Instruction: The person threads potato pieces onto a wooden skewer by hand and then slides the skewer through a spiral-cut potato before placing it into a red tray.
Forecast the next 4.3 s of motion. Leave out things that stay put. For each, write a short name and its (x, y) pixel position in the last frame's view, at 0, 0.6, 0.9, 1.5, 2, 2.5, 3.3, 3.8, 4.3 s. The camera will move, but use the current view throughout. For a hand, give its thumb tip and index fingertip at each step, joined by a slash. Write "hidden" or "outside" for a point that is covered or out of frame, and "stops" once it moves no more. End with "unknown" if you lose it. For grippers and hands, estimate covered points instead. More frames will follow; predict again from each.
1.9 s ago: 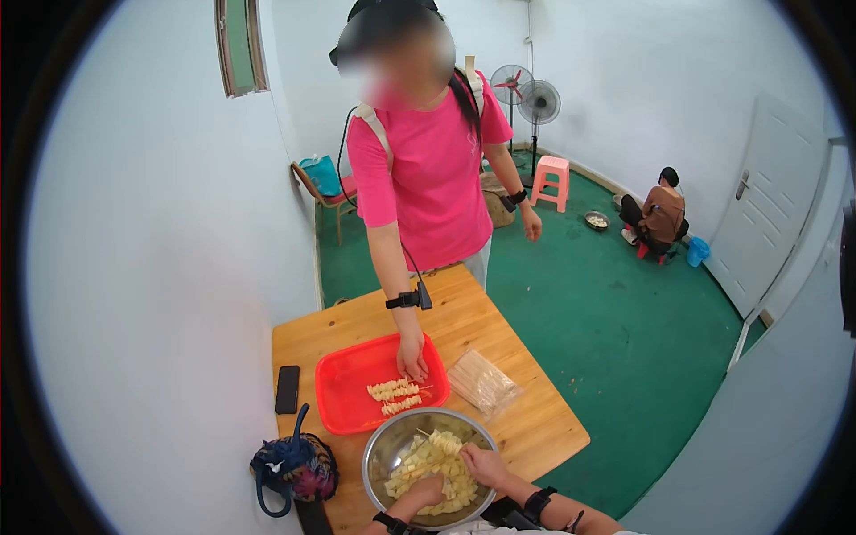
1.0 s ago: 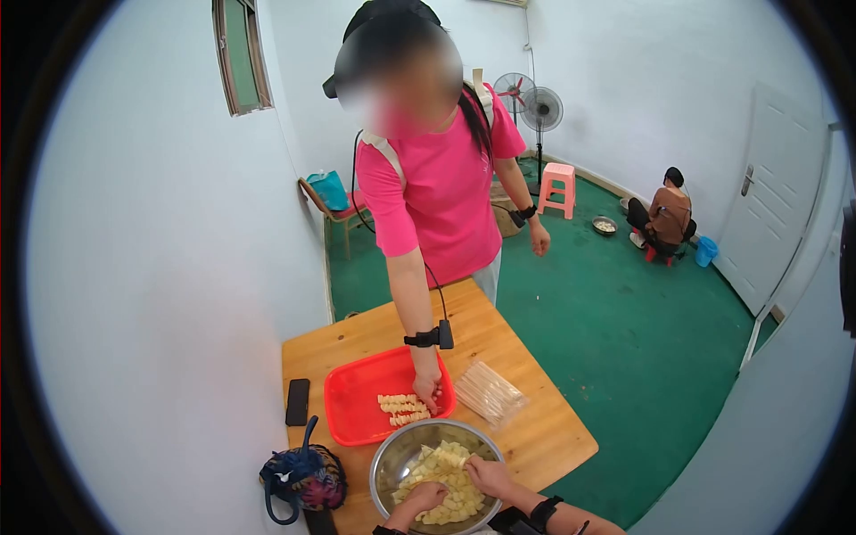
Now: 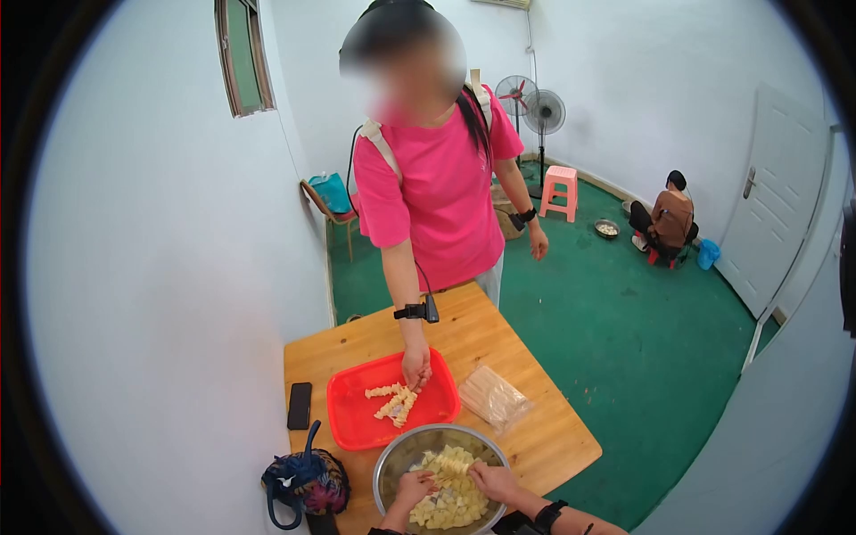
left hand: (432, 482)/(433, 477) (413, 459)/(412, 457) (412, 462)/(412, 459) (415, 464)/(418, 461) (416, 464)/(417, 461) (415, 462)/(416, 460) (421, 462)/(420, 458) (429, 468)/(430, 461) (427, 465)/(430, 457)

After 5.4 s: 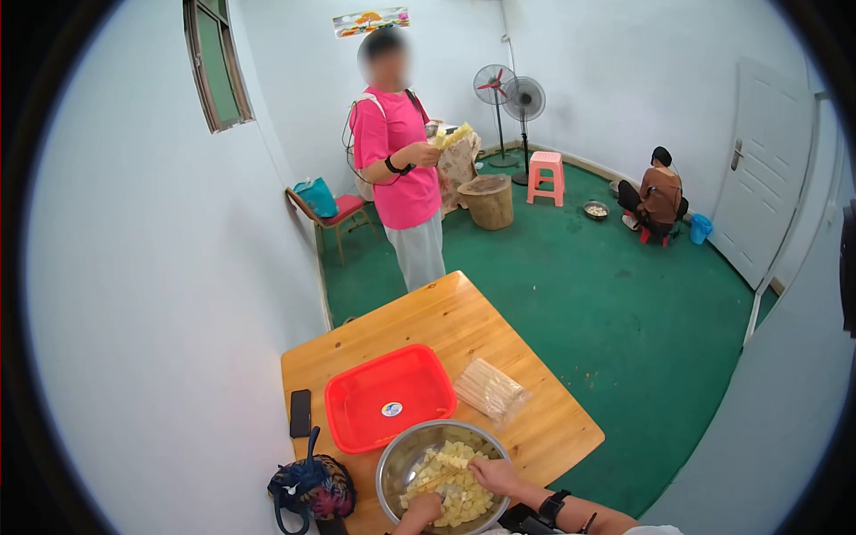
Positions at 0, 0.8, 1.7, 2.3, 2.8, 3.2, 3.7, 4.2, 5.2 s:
left hand: (436, 509)/(436, 505) (431, 483)/(429, 483) (415, 459)/(415, 457) (416, 461)/(414, 456) (415, 463)/(413, 458) (416, 465)/(414, 460) (418, 464)/(416, 459) (421, 462)/(419, 457) (425, 465)/(423, 455)

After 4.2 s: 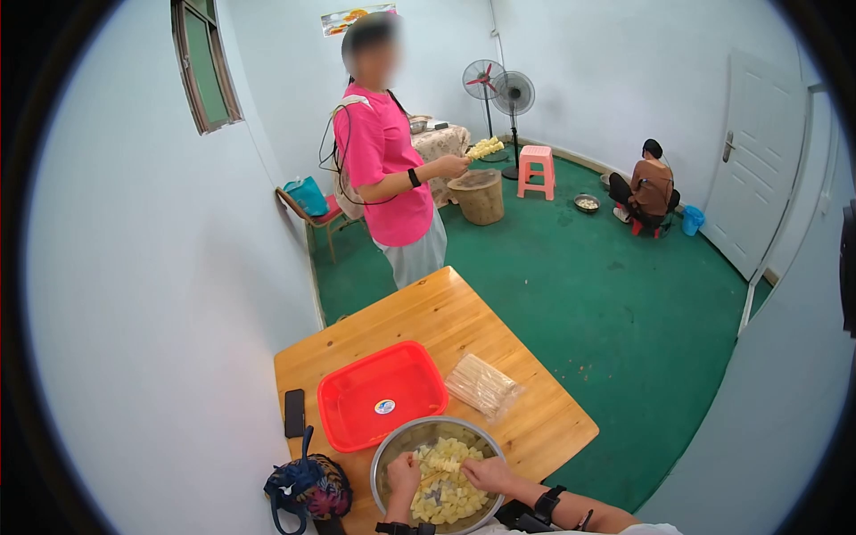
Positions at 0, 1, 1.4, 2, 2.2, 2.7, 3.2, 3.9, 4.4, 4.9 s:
left hand: (415, 459)/(413, 454) (420, 462)/(417, 452) (427, 464)/(430, 453) (446, 505)/(442, 497) (449, 512)/(444, 504) (449, 517)/(446, 508) (442, 507)/(443, 498) (435, 485)/(436, 479) (418, 473)/(418, 467) (408, 462)/(404, 460)

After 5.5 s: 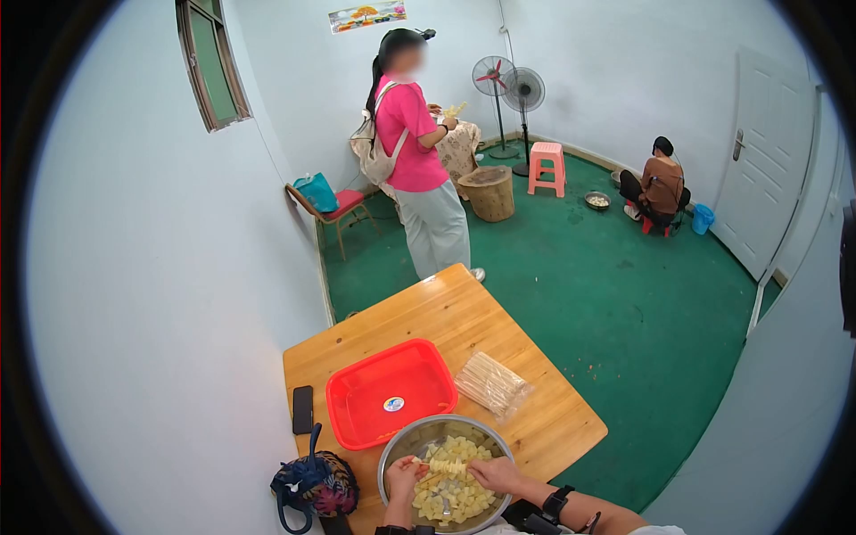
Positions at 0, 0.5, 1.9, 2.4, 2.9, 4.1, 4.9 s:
wooden skewer with potato pieces: (448, 467) (449, 466) (449, 456) (450, 456) (450, 456) (450, 458) (460, 436)
left hand: (416, 462)/(412, 458) (415, 460)/(413, 455) (420, 451)/(418, 445) (418, 451)/(416, 446) (421, 451)/(418, 447) (424, 454)/(423, 448) (426, 460)/(429, 451)
right hand: (469, 472)/(472, 469) (470, 470)/(473, 467) (470, 462)/(473, 461) (471, 462)/(473, 461) (470, 463)/(473, 462) (469, 465)/(475, 465) (474, 451)/(477, 450)

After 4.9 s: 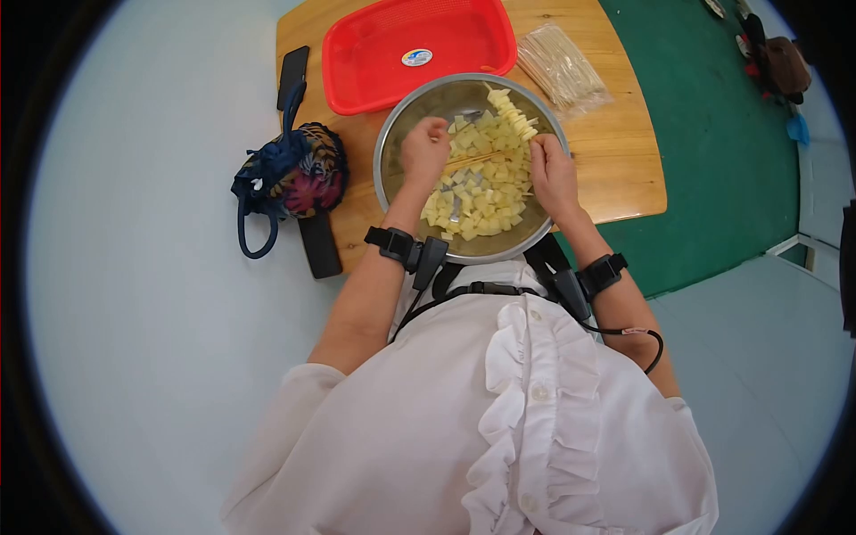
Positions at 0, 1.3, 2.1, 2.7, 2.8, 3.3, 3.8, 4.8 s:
wooden skewer with potato pieces: (514, 116) (500, 129) (500, 136) (479, 149) (480, 150) (480, 153) (481, 152) (483, 146)
left hand: (449, 140)/(455, 128) (471, 171)/(460, 169) (485, 167)/(481, 165) (428, 130)/(425, 121) (433, 131)/(430, 121) (436, 133)/(430, 123) (439, 137)/(437, 126) (441, 131)/(442, 120)
right hand: (527, 146)/(530, 147) (526, 152)/(529, 153) (523, 160)/(526, 160) (515, 171)/(518, 169) (514, 170)/(517, 169) (512, 173)/(516, 170) (513, 172)/(517, 171) (514, 165)/(520, 168)

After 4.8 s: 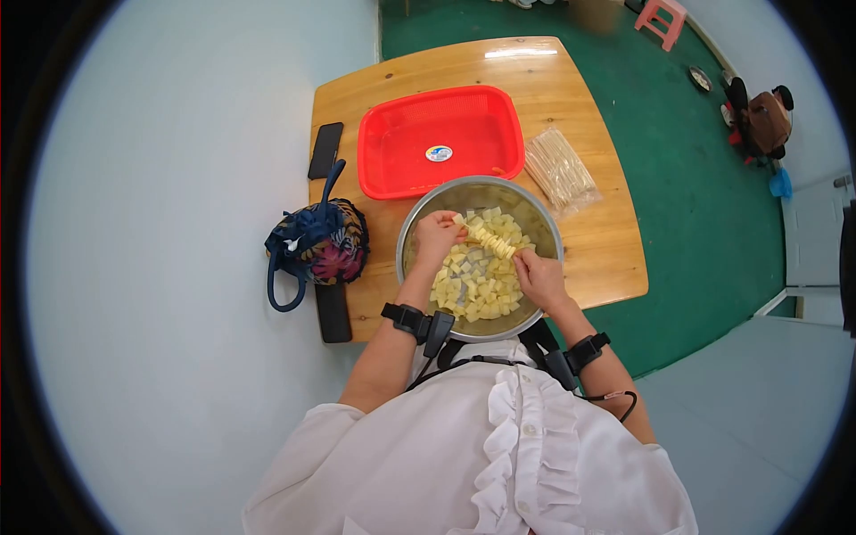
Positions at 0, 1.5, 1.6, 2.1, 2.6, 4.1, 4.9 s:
wooden skewer with potato pieces: (491, 241) (511, 222) (509, 223) (498, 234) (491, 241) (505, 225) (499, 232)
left hand: (457, 225)/(457, 215) (489, 266)/(493, 258) (488, 267)/(490, 261) (464, 234)/(467, 226) (459, 226)/(461, 219) (477, 262)/(485, 250) (463, 256)/(465, 253)
right hand: (516, 259)/(521, 261) (532, 244)/(532, 245) (531, 245)/(531, 246) (522, 253)/(525, 254) (517, 257)/(522, 260) (528, 246)/(529, 246) (524, 251)/(526, 253)

